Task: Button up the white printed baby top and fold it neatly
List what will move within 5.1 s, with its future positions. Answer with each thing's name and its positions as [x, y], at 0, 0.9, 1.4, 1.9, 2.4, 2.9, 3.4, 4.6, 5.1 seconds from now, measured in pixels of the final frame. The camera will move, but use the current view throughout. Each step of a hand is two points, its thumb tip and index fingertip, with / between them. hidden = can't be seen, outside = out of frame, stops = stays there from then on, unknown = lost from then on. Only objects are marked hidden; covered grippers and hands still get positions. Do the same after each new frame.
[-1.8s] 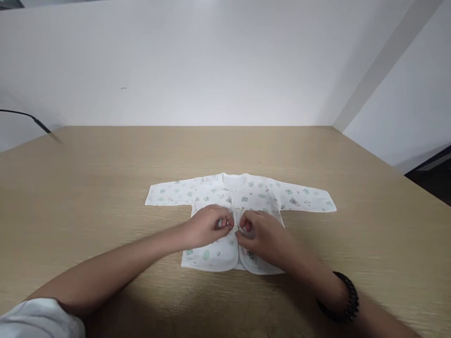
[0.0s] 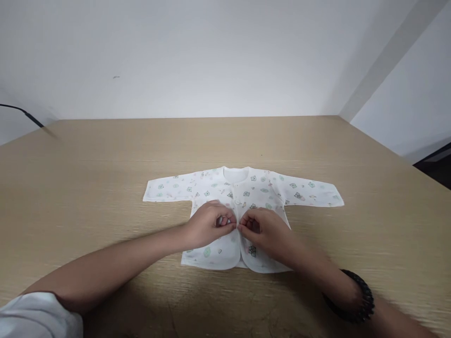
white printed baby top: [239, 215] [238, 215] [238, 214] [239, 214] [240, 217] [239, 222] [237, 164] [236, 201] [237, 202]
left hand: [234, 226]/[233, 229] [229, 225]/[239, 224] [236, 233]/[248, 216] [234, 223]/[238, 195] [202, 184]/[204, 172] [178, 188]/[184, 191] [154, 155]/[163, 162] [175, 201]/[170, 191] [154, 202]/[154, 203]
right hand: [243, 227]/[245, 233] [239, 247]/[255, 245] [254, 265]/[264, 269] [252, 209]/[247, 191] [285, 188]/[282, 187] [301, 192]/[288, 194] [308, 177]/[295, 175] [313, 207]/[310, 202] unknown

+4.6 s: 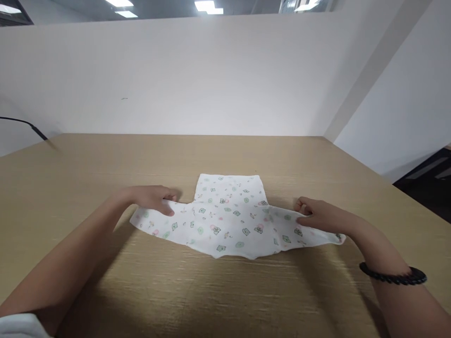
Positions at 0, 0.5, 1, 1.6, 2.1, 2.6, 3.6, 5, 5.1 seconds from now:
left hand: [173, 214]/[169, 204] [153, 214]/[153, 216] [157, 197]/[162, 190] [157, 194]/[155, 195] [222, 219]/[232, 200] [229, 237]/[240, 216] [220, 254]/[226, 254] [196, 229]/[210, 217] [195, 227]/[210, 217]

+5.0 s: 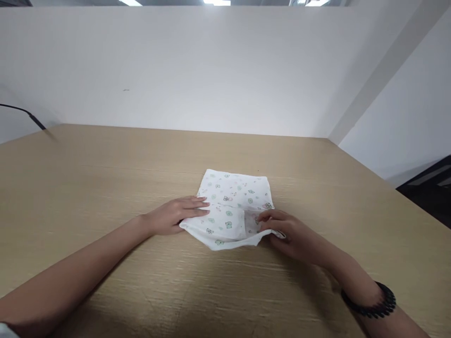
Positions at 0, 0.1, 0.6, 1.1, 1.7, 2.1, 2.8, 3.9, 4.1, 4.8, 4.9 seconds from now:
white printed baby top: [235, 208] [234, 208] [235, 210] [236, 205] [233, 208] [233, 209] [235, 207] [235, 222] [236, 228] stops
left hand: [196, 227]/[212, 216] [196, 225]/[211, 216] [194, 221]/[209, 212] [199, 207]/[190, 217] [205, 199]/[208, 196] [202, 197]/[204, 196] [218, 242]/[230, 212] [214, 226]/[217, 210] [201, 205]/[199, 199] [202, 200]/[199, 201] [202, 201]/[199, 202]
right hand: [274, 237]/[258, 237] [273, 237]/[259, 234] [275, 229]/[257, 216] [277, 212]/[274, 222] [268, 199]/[270, 205] [270, 201]/[270, 199] [277, 206]/[267, 207] [255, 225]/[254, 228] [271, 211]/[272, 206] [276, 215]/[276, 217] [275, 217]/[277, 220]

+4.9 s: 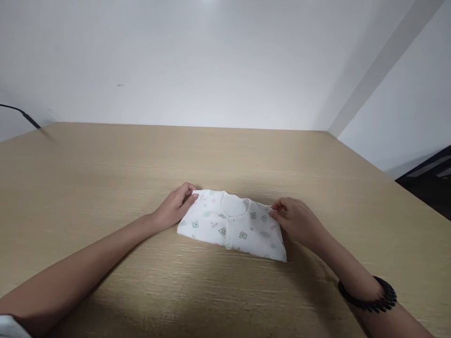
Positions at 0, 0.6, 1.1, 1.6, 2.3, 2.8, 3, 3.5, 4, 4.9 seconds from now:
left hand: [199, 196]/[196, 197] [198, 198]/[197, 184] [200, 195]/[196, 187] [197, 192]/[190, 175] [217, 234]/[214, 200] [222, 233]/[218, 197] [223, 232]/[223, 199] [218, 222]/[211, 194] [230, 243]/[231, 212] [194, 196]/[194, 197]
right hand: [271, 210]/[273, 214] [287, 207]/[292, 197] [272, 205]/[272, 203] [276, 200]/[278, 199] [244, 229]/[246, 202] [246, 219]/[249, 197] [240, 223]/[239, 204] [247, 218]/[256, 199] [229, 232]/[237, 208] [278, 198]/[278, 214]

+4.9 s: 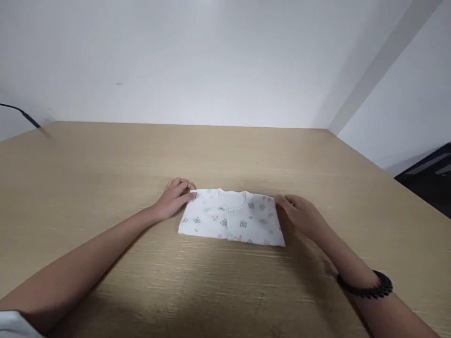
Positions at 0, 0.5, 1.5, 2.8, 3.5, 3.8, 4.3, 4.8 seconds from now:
right hand: [278, 195]/[278, 211] [268, 203]/[268, 200] [272, 197]/[269, 201] [280, 203]/[276, 207] [274, 200]/[273, 205] [275, 199]/[275, 202] [277, 197]/[278, 194] [274, 198]/[277, 195]

